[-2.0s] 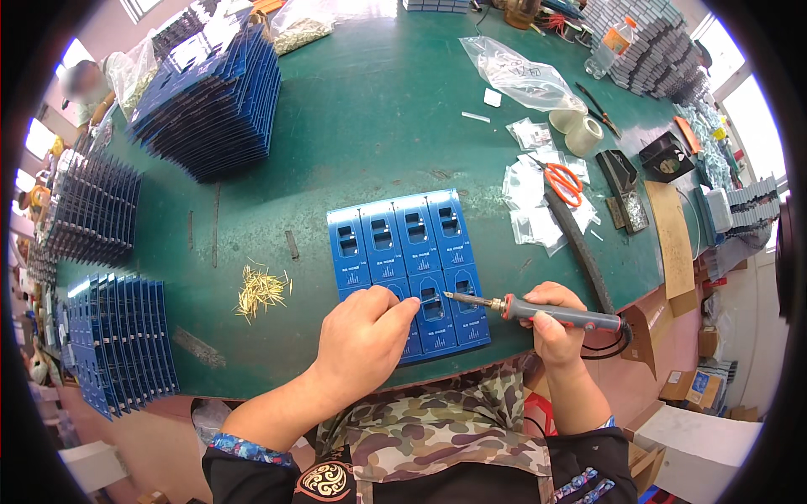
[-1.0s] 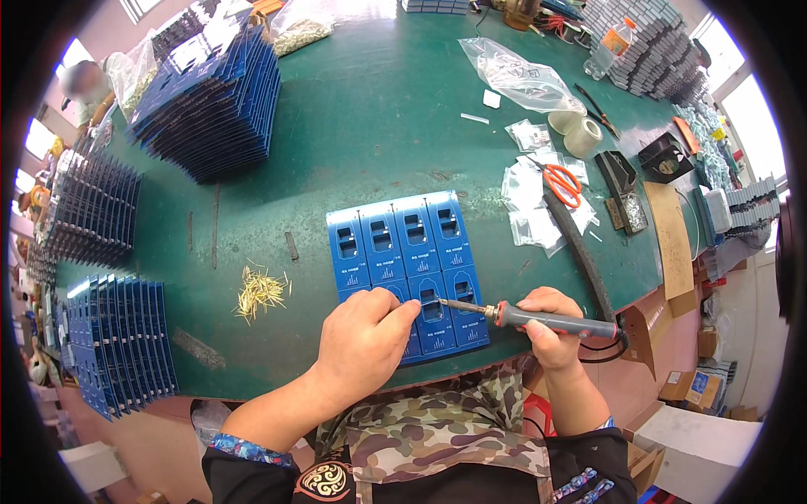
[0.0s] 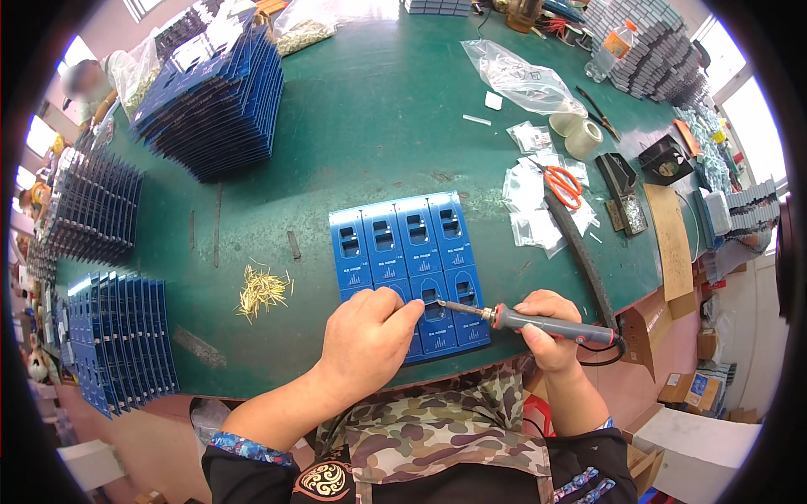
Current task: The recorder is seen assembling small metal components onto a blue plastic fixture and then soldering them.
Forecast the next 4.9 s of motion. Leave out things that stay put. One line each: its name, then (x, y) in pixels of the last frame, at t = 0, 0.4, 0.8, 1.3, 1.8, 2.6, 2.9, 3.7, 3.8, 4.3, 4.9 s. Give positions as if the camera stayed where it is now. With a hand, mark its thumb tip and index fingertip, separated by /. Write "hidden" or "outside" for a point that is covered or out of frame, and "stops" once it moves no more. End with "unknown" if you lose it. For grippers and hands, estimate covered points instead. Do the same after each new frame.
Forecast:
gray and red soldering iron: (527, 321) (526, 321) (534, 327) (531, 331) (538, 329) (530, 333) (531, 321) (508, 314) (505, 316) stops
thin solder wire: (429, 302) (429, 303) (432, 310) (435, 315) (436, 316) (437, 317) (448, 346) (392, 305) stops
left hand: (407, 319)/(418, 308) (408, 317)/(417, 308) (410, 327)/(419, 315) (416, 332)/(426, 321) (416, 332)/(426, 321) (419, 334)/(428, 322) (427, 359)/(436, 348) (372, 324)/(377, 311) (371, 323)/(377, 309) (373, 324)/(380, 313) (372, 328)/(380, 315)
right hand: (522, 330)/(521, 311) (521, 331)/(520, 312) (532, 333)/(528, 314) (528, 340)/(525, 321) (537, 335)/(533, 317) (527, 343)/(526, 324) (521, 343)/(530, 313) (502, 322)/(500, 304) (500, 323)/(499, 304) (493, 329)/(495, 310) (495, 329)/(496, 310)

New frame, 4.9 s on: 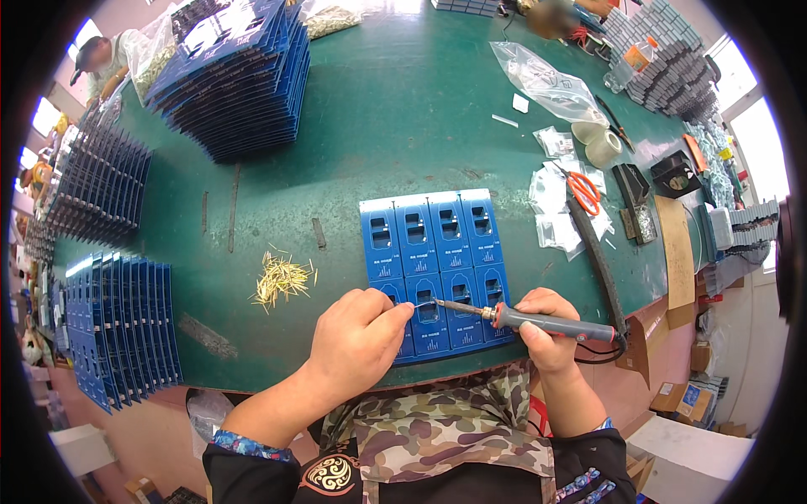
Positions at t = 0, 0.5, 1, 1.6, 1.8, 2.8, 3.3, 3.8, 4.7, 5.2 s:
gray and red soldering iron: (526, 320) (523, 321) (523, 321) (527, 319) (535, 328) (527, 332) (526, 332) (525, 333) (480, 358) (512, 321)
thin solder wire: (421, 304) (422, 305) (421, 305) (421, 304) (426, 317) (427, 319) (427, 319) (427, 319) (450, 374) (386, 308)
left hand: (397, 322)/(408, 309) (399, 322)/(409, 311) (399, 321)/(409, 310) (398, 322)/(408, 311) (402, 335)/(413, 323) (405, 336)/(417, 324) (406, 337)/(419, 326) (405, 338)/(418, 326) (434, 389)/(441, 378) (364, 328)/(372, 315)
right hand: (518, 327)/(519, 308) (516, 328)/(517, 311) (517, 329)/(519, 310) (515, 331)/(518, 313) (529, 335)/(529, 318) (522, 338)/(522, 321) (520, 340)/(521, 323) (519, 340)/(521, 323) (461, 376)/(468, 344) (504, 330)/(502, 304)

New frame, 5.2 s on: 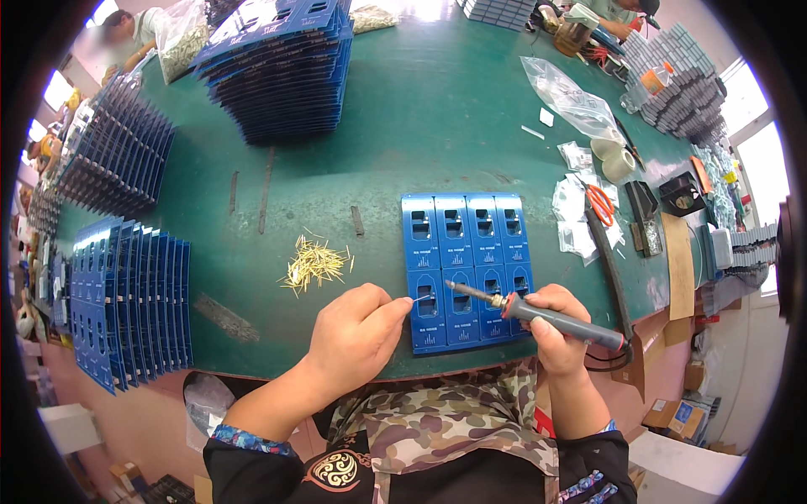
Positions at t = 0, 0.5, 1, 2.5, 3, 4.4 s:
thin solder wire: (421, 297) (424, 295) (424, 296) (425, 300) (426, 300) (440, 325)
left hand: (397, 316)/(408, 303) (403, 312)/(413, 301) (405, 312)/(413, 300) (405, 316)/(414, 305) (407, 316)/(415, 304) (422, 341)/(433, 329)
right hand: (529, 323)/(528, 299) (516, 322)/(515, 303) (519, 324)/(517, 305) (518, 325)/(517, 305) (514, 327)/(513, 306) (527, 327)/(531, 299)

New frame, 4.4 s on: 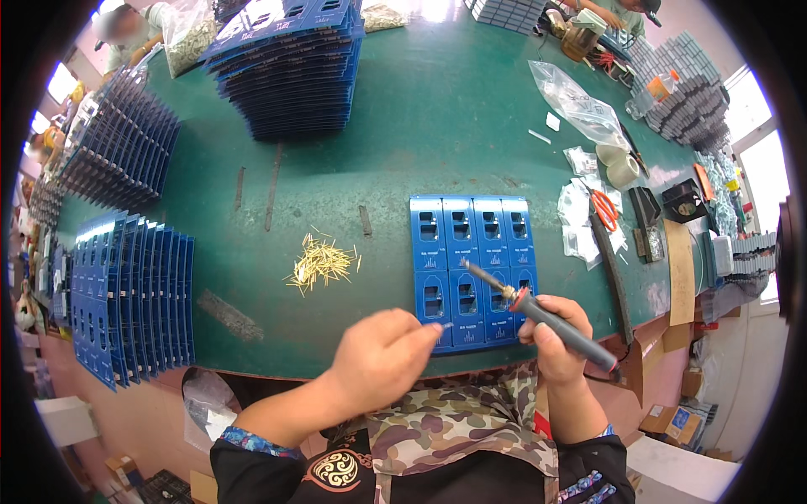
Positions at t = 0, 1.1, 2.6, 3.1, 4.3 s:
gray and red soldering iron: (542, 315) (534, 330) (529, 335) (535, 331) (539, 346)
thin solder wire: (446, 326) (430, 316) (430, 317) (429, 316) (508, 357)
left hand: (427, 342)/(439, 330) (405, 332)/(415, 322) (408, 332)/(418, 323) (407, 330)/(416, 322) (485, 375)/(501, 361)
right hand: (531, 331)/(536, 302) (536, 340)/(528, 313) (531, 340)/(520, 322) (537, 336)/(526, 320) (519, 354)/(535, 330)

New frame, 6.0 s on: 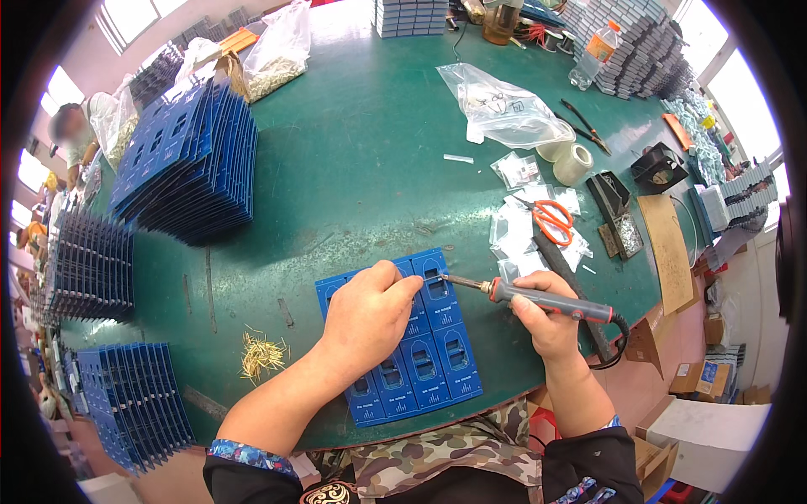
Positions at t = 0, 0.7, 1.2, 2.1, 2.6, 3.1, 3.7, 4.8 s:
gray and red soldering iron: (527, 296) (527, 298) (530, 298) (531, 297) (533, 298) (534, 310) stops
thin solder wire: hidden (430, 280) (430, 280) (432, 280) (434, 281) (440, 291) (440, 293) (458, 333)
right hand: (516, 300)/(517, 286) (514, 304)/(517, 290) (517, 303)/(519, 289) (520, 301)/(522, 287) (520, 303)/(522, 289) (522, 314)/(524, 300) (525, 313)/(526, 301) (519, 326)/(525, 294)

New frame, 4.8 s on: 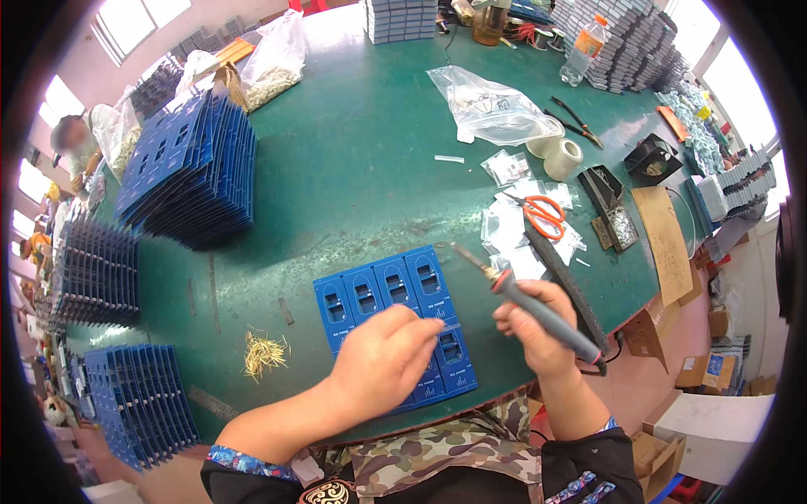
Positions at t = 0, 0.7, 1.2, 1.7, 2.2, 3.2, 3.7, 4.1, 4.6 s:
gray and red soldering iron: (530, 302) (504, 297) (548, 260) (497, 291) (493, 293) (494, 297) (492, 298) (491, 298) (501, 308)
thin solder wire: (450, 326) (390, 287) (392, 284) (393, 284) (394, 284) (395, 288) (394, 287) (397, 292) (400, 298)
left hand: (430, 341)/(436, 326) (372, 305)/(378, 293) stops
right hand: (511, 319)/(517, 287) (488, 307)/(487, 285) (525, 271)/(526, 251) (483, 297)/(487, 284) (478, 299)/(482, 285) (479, 304)/(485, 290) (477, 305)/(482, 290) (479, 305)/(482, 290) (488, 316)/(493, 301)

